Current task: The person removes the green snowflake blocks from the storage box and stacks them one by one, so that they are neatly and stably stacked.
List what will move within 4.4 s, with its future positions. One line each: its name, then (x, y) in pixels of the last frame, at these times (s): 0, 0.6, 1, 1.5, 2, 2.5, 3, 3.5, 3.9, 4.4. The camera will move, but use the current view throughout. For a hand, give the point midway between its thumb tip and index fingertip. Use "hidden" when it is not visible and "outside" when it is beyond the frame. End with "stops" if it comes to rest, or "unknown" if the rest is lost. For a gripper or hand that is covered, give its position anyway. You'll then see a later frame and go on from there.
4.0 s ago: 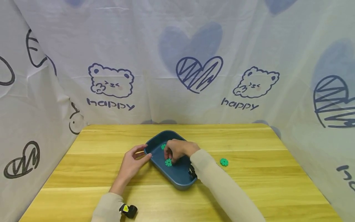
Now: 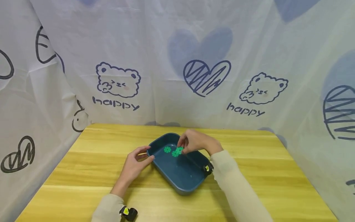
green snowflake block: (179, 150) (187, 148) (192, 148) (203, 149) (213, 152) (220, 156) (225, 158) (229, 162) stops
right hand: (179, 149) (186, 148) (191, 148) (202, 149) (211, 152) (218, 156) (223, 158) (226, 160) stops

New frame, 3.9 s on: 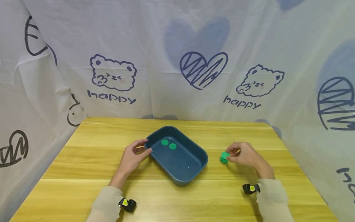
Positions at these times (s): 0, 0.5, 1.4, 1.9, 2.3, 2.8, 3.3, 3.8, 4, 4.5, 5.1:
right hand: (223, 154) (222, 155) (221, 157) (221, 157) (221, 157) (221, 157) (221, 157) (221, 157) (221, 157) (222, 155) (205, 142)

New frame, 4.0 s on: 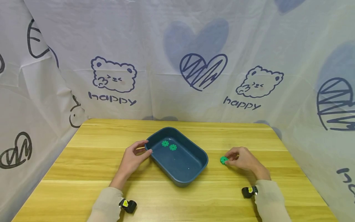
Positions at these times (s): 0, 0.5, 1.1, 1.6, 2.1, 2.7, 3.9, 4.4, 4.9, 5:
right hand: (221, 157) (222, 156) (205, 143) (184, 138) (170, 140) (163, 142) (164, 145) stops

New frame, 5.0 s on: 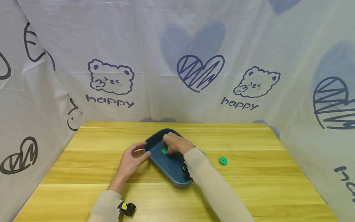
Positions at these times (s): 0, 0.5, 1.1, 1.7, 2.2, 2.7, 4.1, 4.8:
green snowflake block: (165, 150) (165, 151) (166, 152) (165, 149) (171, 144) (184, 141) (223, 154) (224, 158)
right hand: (164, 148) (165, 149) (165, 149) (165, 147) (171, 143) (184, 141) (220, 153) (221, 156)

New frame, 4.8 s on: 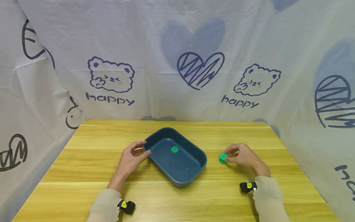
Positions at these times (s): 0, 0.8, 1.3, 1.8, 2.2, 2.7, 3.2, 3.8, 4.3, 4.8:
right hand: (221, 155) (221, 155) (221, 156) (221, 156) (221, 156) (220, 151) (206, 143) (180, 138) (172, 143) (170, 147)

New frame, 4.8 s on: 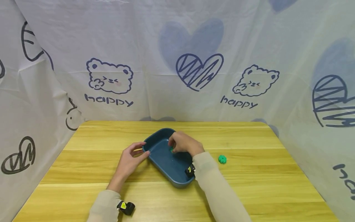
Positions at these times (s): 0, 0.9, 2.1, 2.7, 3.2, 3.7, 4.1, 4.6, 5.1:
green snowflake block: (172, 150) (172, 153) (169, 153) (172, 147) (187, 144) (200, 144) (211, 147) (217, 152) (221, 156)
right hand: (170, 148) (171, 151) (169, 151) (171, 146) (185, 144) (198, 144) (208, 146) (213, 150) (217, 153)

